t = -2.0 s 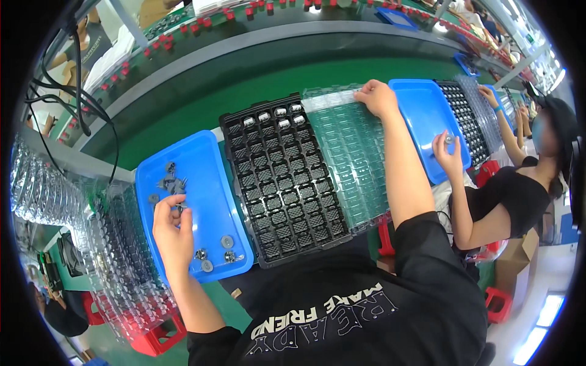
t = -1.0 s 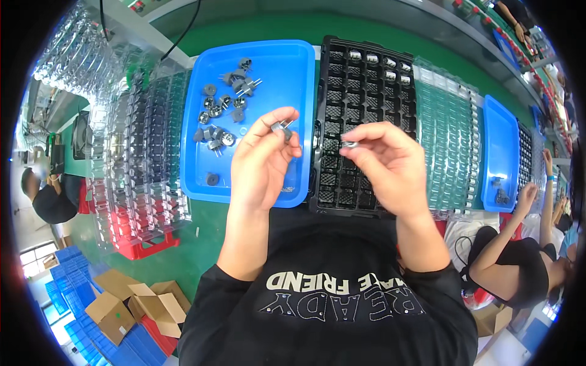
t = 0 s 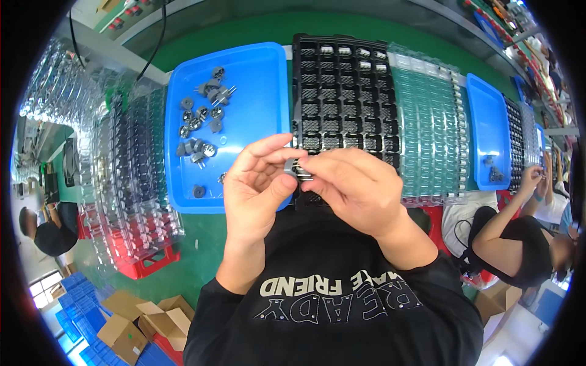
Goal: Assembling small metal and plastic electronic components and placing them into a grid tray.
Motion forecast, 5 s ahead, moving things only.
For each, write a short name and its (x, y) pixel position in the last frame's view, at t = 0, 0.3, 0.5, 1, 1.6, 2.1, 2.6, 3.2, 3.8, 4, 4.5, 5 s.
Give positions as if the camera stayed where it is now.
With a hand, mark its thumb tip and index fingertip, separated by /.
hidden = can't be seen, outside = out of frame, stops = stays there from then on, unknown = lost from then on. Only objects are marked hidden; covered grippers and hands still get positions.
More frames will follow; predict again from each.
gray pronged plastic base: (292, 168) (299, 169) (306, 167) (306, 49) stops
silver metal cylinder: (304, 170) (311, 174) (319, 173) (315, 111) (310, 47) stops
gray pronged plastic base: (265, 170) (265, 170) (265, 170) (265, 170) (265, 170) (266, 175) (233, 136) (306, 148) (318, 180) (315, 182) (372, 91) (376, 85)
silver metal cylinder: hidden hidden hidden hidden hidden hidden hidden (333, 161) (330, 183) (329, 187) hidden hidden
left hand: (296, 181)/(283, 136) (301, 181)/(292, 143) (312, 180)/(299, 139) (281, 260)/(280, 196) outside (267, 190)/(267, 166) (241, 141)/(238, 130) (292, 156)/(303, 123) (309, 189)/(325, 157) (310, 193)/(323, 160) (252, 180)/(236, 145) (225, 180)/(219, 165)
right hand: (305, 180)/(308, 164) (318, 185)/(317, 161) (322, 188)/(323, 162) (314, 47)/(318, 43) (356, 49)/(360, 39) (439, 68)/(445, 72) (444, 70)/(444, 67) (332, 172)/(339, 148) (326, 201)/(335, 174) (324, 201)/(331, 177) (378, 97)/(382, 96) (386, 87)/(387, 81)

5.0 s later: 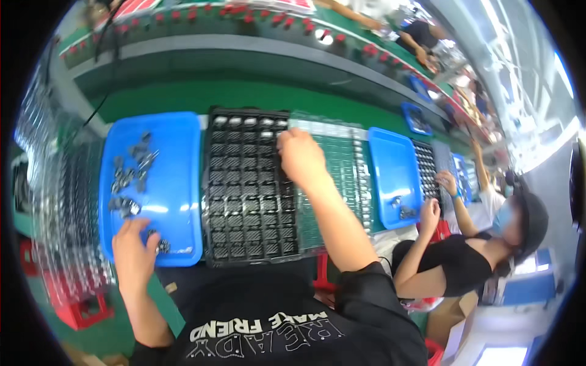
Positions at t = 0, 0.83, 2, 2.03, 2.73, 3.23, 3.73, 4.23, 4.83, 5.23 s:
gray pronged plastic base: hidden (139, 211) (158, 197) (160, 195) (242, 211) (231, 217) (231, 219) (226, 224) (229, 219) (260, 184)
silver metal cylinder: hidden hidden hidden hidden (321, 229) (252, 222) (240, 222) (235, 227) (230, 216) (263, 182)
left hand: (154, 235)/(149, 221) (135, 215)/(135, 200) (157, 200)/(158, 183) (157, 198)/(158, 181) (234, 213)/(240, 195) (216, 221)/(225, 200) (229, 233)/(223, 210) (228, 238)/(218, 214) (231, 235)/(219, 221) (160, 224)/(158, 202)
right hand: (290, 150)/(291, 145) (354, 243)/(366, 230) (362, 239)/(365, 237) (362, 239)/(365, 238) (329, 225)/(324, 217) (250, 230)/(257, 209) (236, 237)/(246, 213) (234, 241)/(241, 218) (236, 231)/(243, 222) (293, 158)/(293, 156)

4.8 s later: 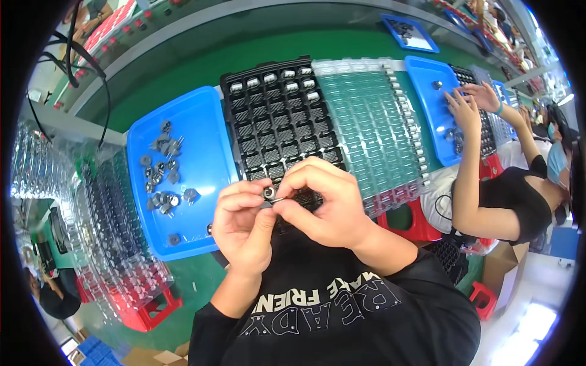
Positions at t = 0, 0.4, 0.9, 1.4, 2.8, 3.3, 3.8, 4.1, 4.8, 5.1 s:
gray pronged plastic base: (269, 195) (297, 145) (317, 111) stops
silver metal cylinder: (269, 192) (300, 143) (322, 110) stops
gray pronged plastic base: (190, 195) (189, 194) (188, 193) (196, 186) (264, 194) (281, 89) (274, 91) stops
silver metal cylinder: hidden hidden hidden hidden (266, 190) (273, 128) (279, 90) stops
gray pronged plastic base: (211, 229) (211, 229) (211, 229) (211, 229) hidden (215, 226) (187, 223) (185, 227) (184, 205) hidden
small blue tray with white liner: (409, 34) (409, 34) (409, 34) (409, 34) (409, 34) (409, 34) (409, 34) (356, 32) (260, 59) (214, 90)
pile of gray plastic bases: (400, 30) (400, 30) (400, 30) (400, 30) (400, 30) (400, 30) (400, 30) (346, 23) (213, 83) (179, 147)
left hand: (275, 210)/(259, 197) (200, 210)/(192, 189) (188, 198)/(188, 183) (193, 193)/(189, 175) (268, 204)/(258, 181) (219, 229)/(206, 211) (192, 227)/(187, 214) (192, 230)/(184, 219) (194, 201)/(189, 192) (207, 187)/(192, 165)
right hand: (280, 205)/(285, 194) (328, 108)/(328, 107) (388, 78)/(398, 76) (393, 81)/(393, 78) (278, 199)/(279, 185) (293, 86)/(294, 84) (370, 37)/(385, 39) (374, 41)/(381, 40) (286, 51)/(291, 37) (231, 105)/(245, 73)

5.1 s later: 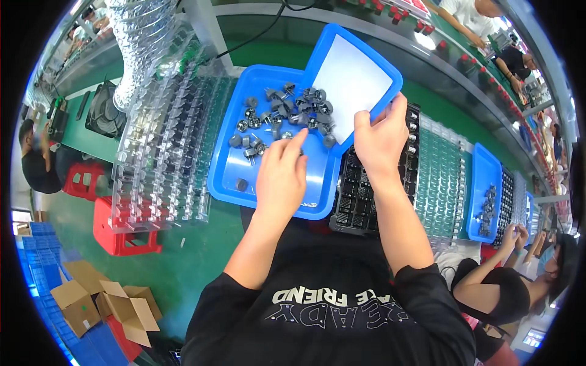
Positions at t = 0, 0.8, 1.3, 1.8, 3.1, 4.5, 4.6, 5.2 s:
gray pronged plastic base: hidden hidden hidden (265, 196) (323, 170) (364, 180) (364, 183) (385, 146)
silver metal cylinder: hidden hidden hidden hidden hidden (373, 186) (373, 189) (391, 149)
small blue tray with white liner: (350, 87) (404, 64) (415, 40) (455, 55) stops
pile of gray plastic bases: (313, 110) (293, 122) stops
left hand: (302, 157)/(304, 132) (293, 185)/(295, 167) (252, 213)/(249, 197) (264, 207)/(263, 192) (314, 178)/(320, 156) (367, 189)/(364, 166) (366, 193)/(365, 169) (302, 135)/(304, 116)
right hand: (367, 108)/(386, 92) (429, 77)/(431, 77) (423, 46)/(422, 52) (406, 35)/(400, 34) (456, 146)/(462, 149) (368, 194)/(380, 176) (369, 195)/(380, 177) (411, 124)/(411, 124)

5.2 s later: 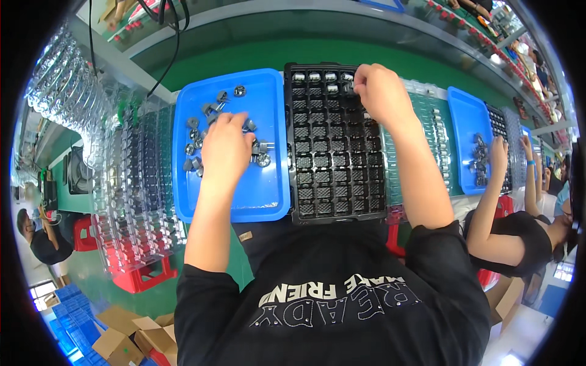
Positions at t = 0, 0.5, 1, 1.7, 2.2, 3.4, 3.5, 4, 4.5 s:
gray pronged plastic base: (334, 123) (349, 100) stops
silver metal cylinder: (341, 124) (354, 100) stops
gray pronged plastic base: hidden (253, 124) (250, 132) (246, 145) (265, 142) (320, 102) (323, 88) (315, 87) (315, 87)
silver metal cylinder: hidden hidden hidden hidden (399, 102) hidden hidden (320, 87) (320, 87)
gray pronged plastic base: hidden hidden hidden hidden hidden hidden (270, 143) (255, 136) (235, 150)
left hand: (249, 135)/(246, 116) (255, 127)/(252, 118) (252, 143)/(252, 136) (242, 150)/(241, 134) (260, 148)/(267, 127) (285, 156)/(279, 128) (274, 151)/(269, 127) (257, 150)/(252, 135) (240, 160)/(233, 139)
right hand: (363, 87)/(363, 87) (367, 96)/(369, 92) (433, 120)/(436, 118) (433, 117)/(433, 116) (404, 100)/(400, 91) (328, 107)/(331, 104) (331, 89)/(332, 87) (424, 85)/(434, 83) (431, 95)/(432, 92)

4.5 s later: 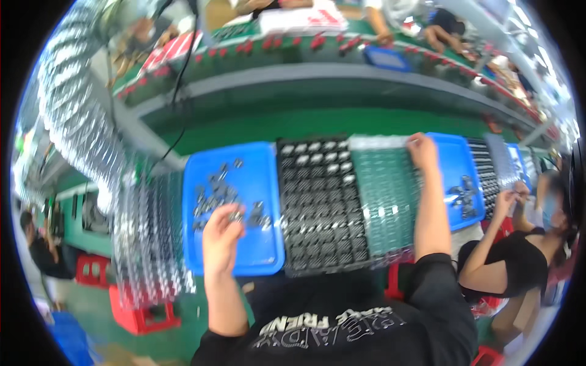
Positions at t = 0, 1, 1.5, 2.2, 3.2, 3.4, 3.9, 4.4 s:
gray pronged plastic base: (235, 216) (275, 227) (278, 230) hidden (283, 160) stops
silver metal cylinder: hidden (283, 229) (286, 232) hidden (286, 160) stops
gray pronged plastic base: hidden hidden hidden (253, 205) (262, 204) (268, 211) (278, 224) (279, 232)
silver metal cylinder: hidden hidden hidden hidden hidden (387, 164) (291, 229) (288, 236)
left hand: (240, 223)/(234, 205) (284, 238)/(283, 213) (288, 242)/(285, 220) (263, 206)/(253, 200) (262, 208)/(260, 187) (267, 217)/(268, 196) (270, 232)/(267, 208) (276, 246)/(268, 220)
right hand: (412, 144)/(413, 141) (293, 236)/(293, 221) (292, 240)/(294, 227) (294, 158)/(293, 153) (424, 161)/(424, 158) (390, 161)/(389, 156) (292, 238)/(295, 220) (289, 241)/(291, 226)

